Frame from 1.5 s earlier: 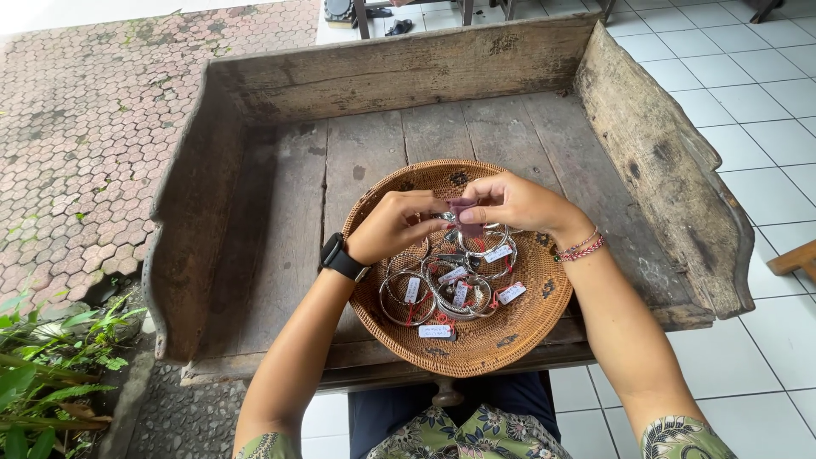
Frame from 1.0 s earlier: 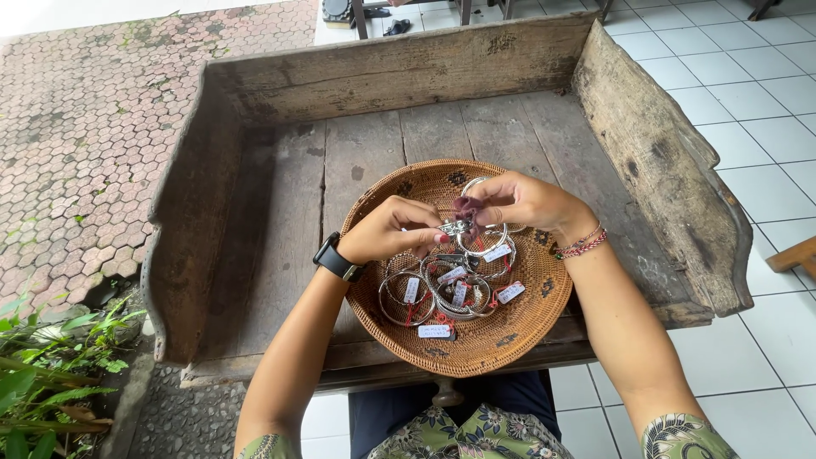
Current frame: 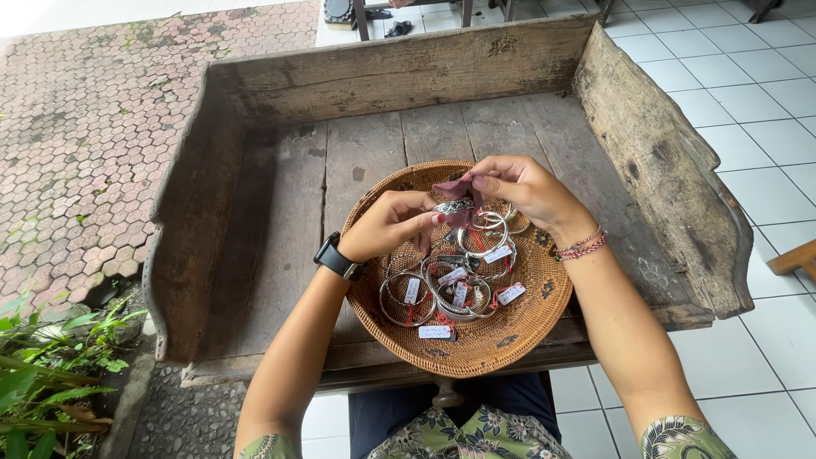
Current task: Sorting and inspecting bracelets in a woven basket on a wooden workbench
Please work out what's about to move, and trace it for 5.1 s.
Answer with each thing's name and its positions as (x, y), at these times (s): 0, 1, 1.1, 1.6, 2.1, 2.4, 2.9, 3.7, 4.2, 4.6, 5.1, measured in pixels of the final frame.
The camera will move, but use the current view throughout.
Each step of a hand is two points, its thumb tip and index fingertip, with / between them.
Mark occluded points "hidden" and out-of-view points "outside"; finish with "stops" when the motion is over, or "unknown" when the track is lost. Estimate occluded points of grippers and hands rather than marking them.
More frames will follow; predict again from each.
engraved silver cuff bracelet: (453, 209) (452, 223) (452, 223) (450, 220) (450, 230) (448, 233) (449, 219) (446, 201) (448, 214) (450, 225) (453, 230)
purple polishing cloth: (459, 198) (463, 208) (468, 211) (467, 222) (465, 228) (464, 233) (468, 219) (468, 202) (461, 216) (474, 225) (480, 230)
left hand: (441, 220)/(439, 231) (445, 227)/(444, 238) (444, 225)/(445, 235) (442, 224)/(443, 230) (445, 234)/(439, 251) (446, 239)/(442, 253) (437, 220)/(441, 241) (432, 201)/(440, 211) (439, 216)/(447, 221) (443, 230)/(448, 234) (443, 240)/(446, 243)
right hand: (473, 178)/(464, 180) (460, 188)/(454, 201) (460, 188)/(453, 208) (455, 221)/(457, 227) (460, 227)/(458, 235) (458, 233)/(461, 238) (464, 217)/(463, 225) (463, 197)/(457, 211) (457, 217)/(452, 224) (465, 221)/(471, 234) (470, 225)/(478, 235)

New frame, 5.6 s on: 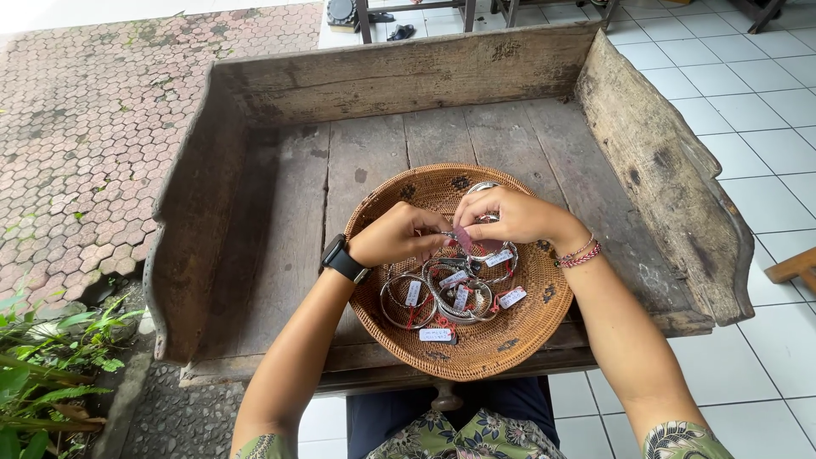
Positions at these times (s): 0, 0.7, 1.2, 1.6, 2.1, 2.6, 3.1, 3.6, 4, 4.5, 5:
engraved silver cuff bracelet: (453, 236) (456, 236) (455, 234) (447, 231) (451, 218) (451, 220) (450, 232) stops
purple polishing cloth: (465, 238) (486, 236) (483, 236) (460, 233) (472, 219) (471, 224) (462, 233) (480, 233) (476, 232) (460, 238) (475, 232)
left hand: (448, 242)/(452, 244) (442, 243)/(445, 248) (446, 242)/(446, 246) (448, 238)/(447, 241) (438, 221)/(438, 231) (441, 221)/(439, 234) (446, 230)/(445, 240) (440, 231)/(438, 244) (447, 235)/(444, 244) (449, 239)/(455, 236) (445, 236)/(448, 235)
right hand: (459, 237)/(464, 244) (477, 230)/(481, 241) (472, 229)/(478, 239) (452, 229)/(459, 236) (465, 214)/(467, 223) (468, 221)/(471, 229) (457, 234)/(464, 239) (473, 227)/(478, 236) (468, 228)/(475, 237) (455, 235)/(462, 240) (469, 228)/(476, 236)

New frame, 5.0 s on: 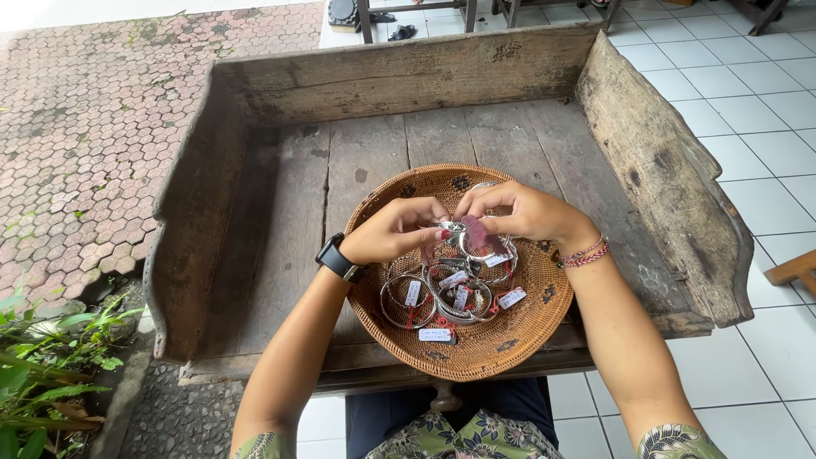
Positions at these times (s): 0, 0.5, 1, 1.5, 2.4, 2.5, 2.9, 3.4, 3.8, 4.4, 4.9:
engraved silver cuff bracelet: (453, 229) (448, 223) (448, 208) (446, 203) (441, 183) (441, 182) (441, 181) (444, 190) (442, 180) (444, 181) (444, 188)
purple polishing cloth: (476, 232) (462, 225) (466, 213) (465, 208) (468, 203) (469, 202) (465, 211) (467, 212) (462, 204) (464, 209) (466, 214)
left hand: (446, 236)/(448, 235) (451, 229)/(456, 225) (439, 209)/(446, 218) (434, 205)/(440, 215) (426, 189)/(434, 202) (424, 186)/(434, 199) (418, 184)/(427, 198) (429, 196)/(438, 209) (421, 184)/(431, 199) (424, 189)/(434, 202) (426, 191)/(435, 205)
right hand: (469, 228)/(476, 236) (457, 227)/(463, 233) (458, 205)/(451, 212) (462, 202)/(456, 210) (465, 190)/(455, 196) (465, 192)/(457, 195) (461, 201)/(457, 203) (459, 196)/(455, 200) (458, 202)/(455, 202) (457, 205)/(457, 209) (458, 198)/(460, 209)

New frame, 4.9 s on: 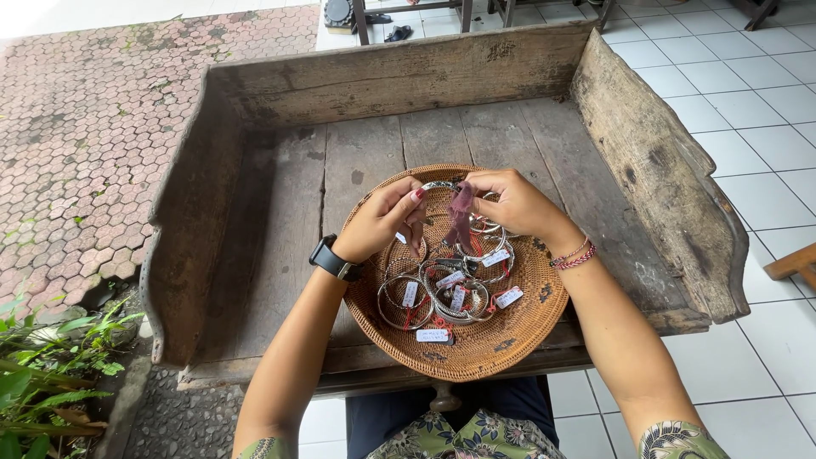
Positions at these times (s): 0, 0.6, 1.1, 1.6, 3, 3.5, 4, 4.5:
engraved silver cuff bracelet: (439, 189) (445, 224) (442, 208) (442, 187) (446, 211) (444, 218) (436, 199) (442, 209)
purple polishing cloth: (460, 214) (464, 234) (464, 218) (470, 206) (466, 227) (464, 231) (467, 214) (467, 222)
left hand: (420, 192)/(430, 206) (435, 227)/(440, 238) (431, 212)/(438, 223) (432, 202)/(444, 197) (434, 214)/(438, 212) (441, 214)/(443, 211) (429, 205)/(443, 202) (435, 215)/(447, 215)
right hand: (452, 199)/(455, 209) (448, 228)/(454, 232) (452, 214)/(452, 220) (461, 189)/(459, 202) (451, 213)/(451, 224) (449, 221)/(448, 228) (457, 198)/(454, 211) (454, 204)/(456, 223)

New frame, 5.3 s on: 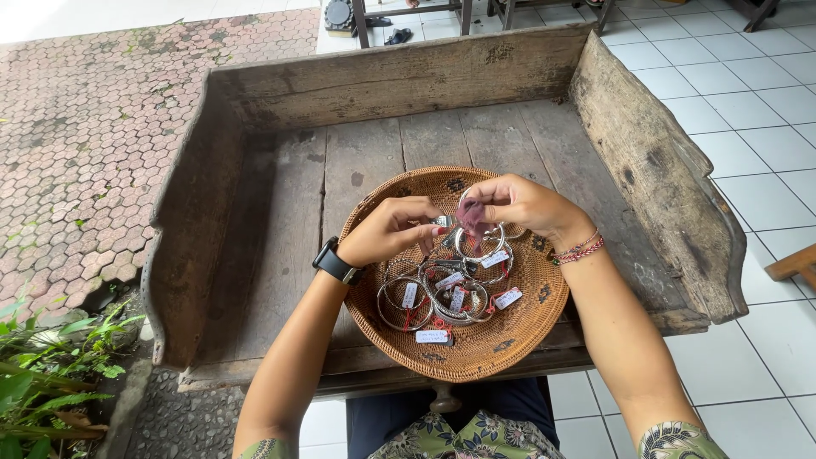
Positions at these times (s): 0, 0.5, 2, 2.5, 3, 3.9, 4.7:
purple polishing cloth: (473, 218) (469, 229) (463, 236) (463, 227) (468, 226) (464, 219) (460, 209)
left hand: (440, 229)/(449, 225) (443, 244)/(442, 251) (443, 241)/(428, 261) (444, 240)/(426, 255) (442, 238)/(438, 251) (440, 230)/(429, 246) (435, 214)/(421, 240)
right hand: (465, 215)/(462, 223) (465, 222)/(458, 229) (460, 237)/(455, 246) (457, 226)/(456, 231) (458, 233)/(456, 232) (454, 228)/(455, 228) (455, 220)/(450, 214)

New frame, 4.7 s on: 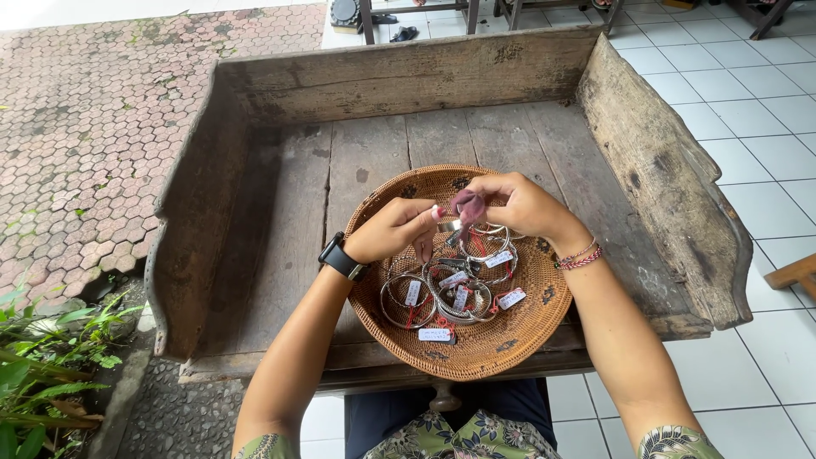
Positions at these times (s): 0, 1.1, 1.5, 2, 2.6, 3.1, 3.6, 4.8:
purple polishing cloth: (467, 208) (459, 216) (463, 224) (463, 209) (466, 217) stops
left hand: (442, 211)/(427, 238) (439, 207)/(431, 232) (444, 213)/(427, 240) (429, 194)/(420, 223) (439, 210)/(420, 239) (437, 212)/(423, 243) (434, 209)/(419, 238) (428, 198)/(420, 227)
right hand: (462, 219)/(457, 212) (462, 210)/(459, 194) (456, 213)/(451, 204) (461, 202)/(454, 192) (463, 200)/(457, 207) (467, 200)/(466, 197) (463, 221)/(454, 220) (460, 211)/(451, 205)

